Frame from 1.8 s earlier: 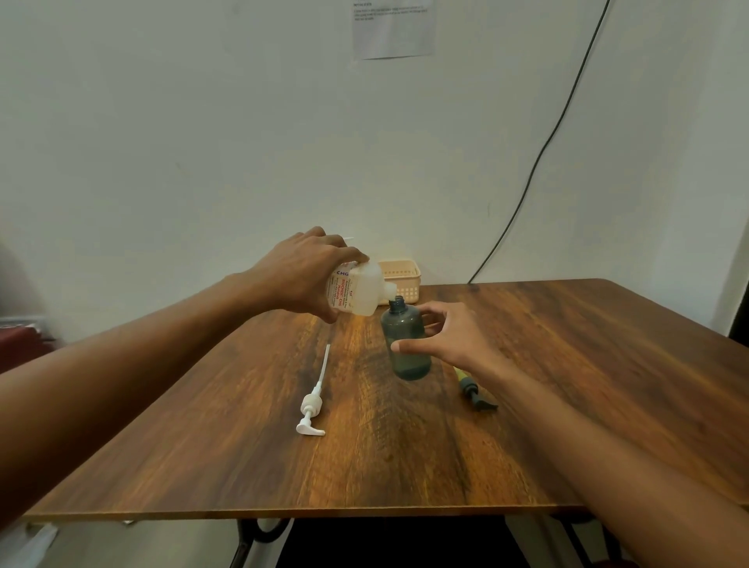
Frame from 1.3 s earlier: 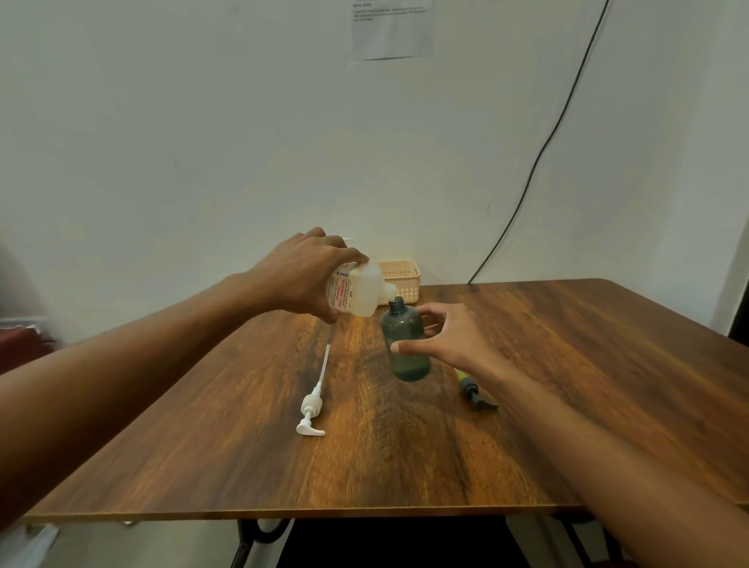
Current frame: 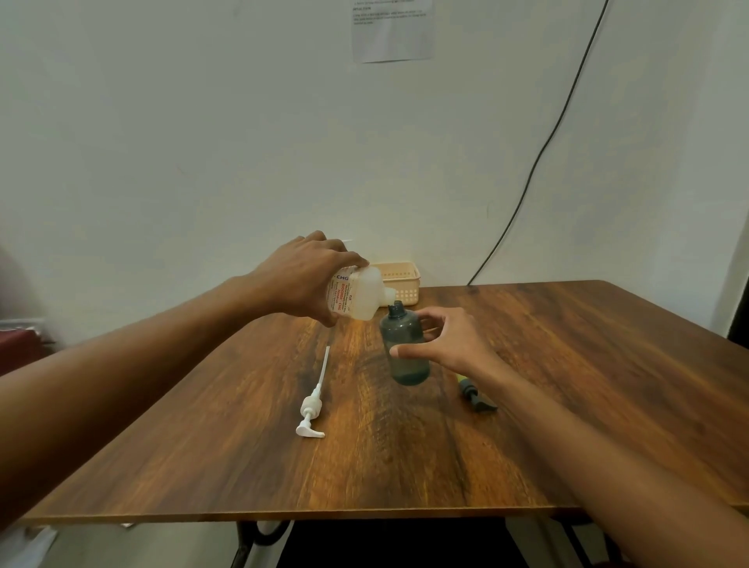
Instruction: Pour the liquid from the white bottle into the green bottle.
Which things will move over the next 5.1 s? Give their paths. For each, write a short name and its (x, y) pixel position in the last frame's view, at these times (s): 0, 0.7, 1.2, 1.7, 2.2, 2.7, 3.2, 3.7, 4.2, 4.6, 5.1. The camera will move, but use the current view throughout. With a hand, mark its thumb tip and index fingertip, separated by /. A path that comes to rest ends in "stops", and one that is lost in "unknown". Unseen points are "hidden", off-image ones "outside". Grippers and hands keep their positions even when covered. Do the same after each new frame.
white translucent labeled bottle: (341, 290) (340, 291) (340, 290) (339, 291) (340, 289) (341, 288) (342, 289) (338, 304) (304, 327) (273, 354) (267, 357)
left hand: (346, 317)/(368, 254) (347, 319)/(367, 255) (344, 318)/(367, 254) (343, 318)/(366, 256) (344, 315)/(367, 254) (345, 315)/(366, 253) (345, 316)/(369, 252) (347, 328)/(359, 265) (324, 331)/(301, 289) (293, 355)/(264, 322) (290, 360)/(255, 318)

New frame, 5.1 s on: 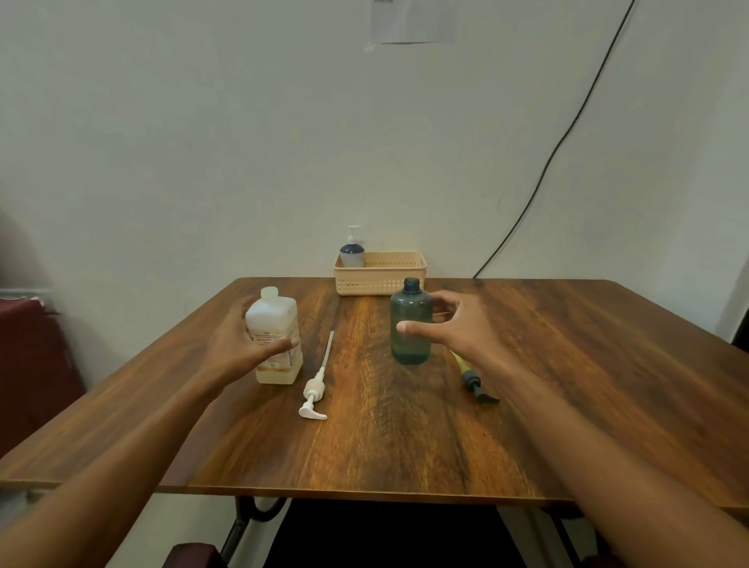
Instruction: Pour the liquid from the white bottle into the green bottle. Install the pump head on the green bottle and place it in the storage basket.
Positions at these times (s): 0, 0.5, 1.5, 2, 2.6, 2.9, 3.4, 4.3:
green translucent bottle: (411, 324) (416, 296) (394, 292) (390, 298) (399, 305) (405, 308) (409, 303) (414, 303)
dark green pump head with yellow tube: (473, 382) (473, 382) (473, 382) (464, 353) (476, 144) (448, 183) (415, 246) (418, 246)
left hand: (297, 341)/(262, 298) (388, 314)/(360, 242) (411, 300)/(383, 260) (407, 305)/(377, 266) (414, 313)/(385, 272) (419, 316)/(393, 274) (423, 310)/(394, 269) (427, 309)/(400, 266)
right hand: (401, 322)/(418, 294) (406, 293)/(424, 268) (481, 365)/(454, 358) (467, 356)/(451, 341) (472, 161)/(473, 135) (446, 199)/(447, 174) (418, 258)/(413, 236) (412, 255)/(411, 250)

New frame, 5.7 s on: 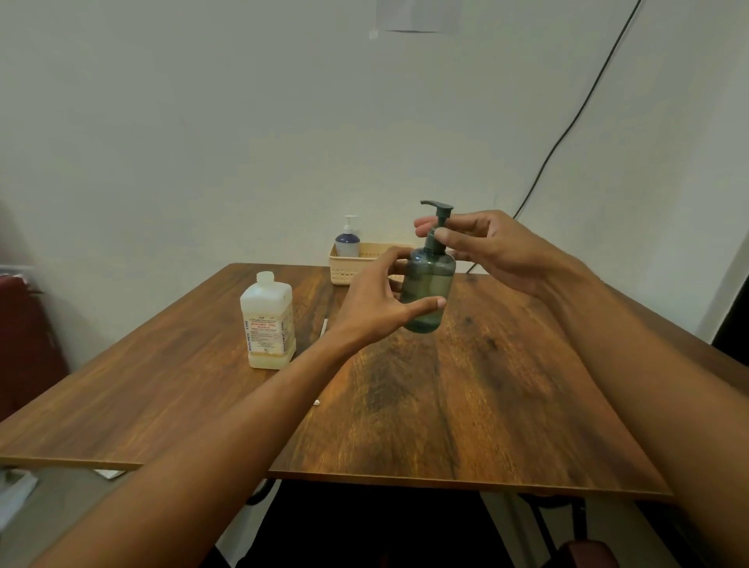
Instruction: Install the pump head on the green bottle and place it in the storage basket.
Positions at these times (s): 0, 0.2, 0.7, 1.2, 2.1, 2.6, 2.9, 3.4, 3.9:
green translucent bottle: (427, 289) (432, 287) (433, 290) (443, 297) (411, 228) (403, 242) (402, 250) stops
dark green pump head with yellow tube: (437, 233) (443, 230) (446, 234) (454, 242) (415, 200) (406, 222) (404, 230) stops
left hand: (444, 296)/(416, 249) (449, 293)/(419, 246) (451, 298)/(420, 252) (464, 304)/(429, 259) (423, 228)/(404, 213) (407, 248)/(398, 233) (406, 257)/(398, 244) (406, 257)/(398, 245) (408, 246)/(396, 237)
right hand: (438, 233)/(421, 232) (423, 232)/(444, 238) (424, 238)/(439, 245) (421, 238)/(457, 253) (414, 211)/(416, 198) (406, 230)/(404, 223) (406, 236)/(401, 234) (406, 239)/(401, 237) (411, 231)/(415, 223)

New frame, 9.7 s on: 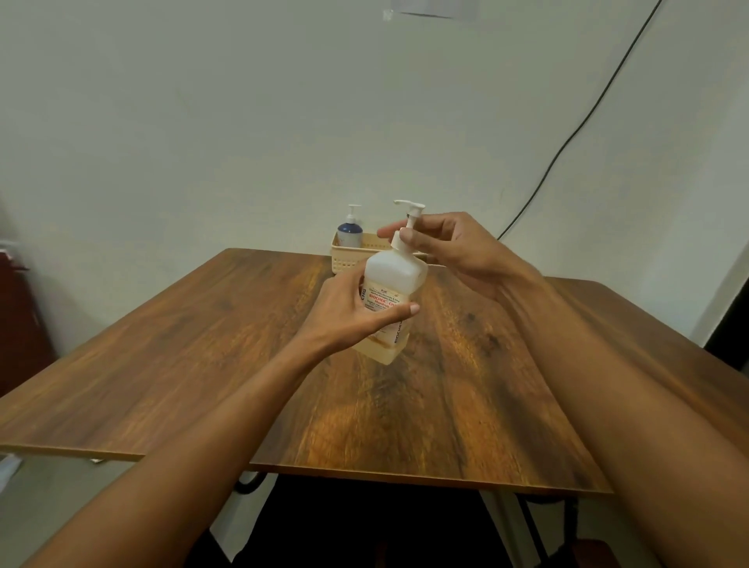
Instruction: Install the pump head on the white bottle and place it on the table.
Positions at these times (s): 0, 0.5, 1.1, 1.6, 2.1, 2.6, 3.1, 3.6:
white translucent labeled bottle: (390, 302) (391, 307) (392, 300) (389, 305) (401, 266) (463, 258) (491, 254) (489, 252)
white pump head with tube: (405, 238) (409, 244) (409, 236) (403, 245) (413, 211) (469, 221) (498, 225) (495, 223)
left hand: (415, 300)/(391, 264) (416, 309)/(394, 270) (420, 301)/(398, 264) (419, 307)/(390, 261) (429, 266)/(402, 230) (482, 259)/(457, 236) (499, 257)/(485, 238) (499, 258)/(482, 233)
right hand: (402, 232)/(389, 234) (402, 248)/(395, 245) (396, 246)/(405, 246) (384, 251)/(402, 252) (406, 219)/(410, 210) (469, 227)/(471, 221) (496, 236)/(502, 228) (492, 237)/(499, 230)

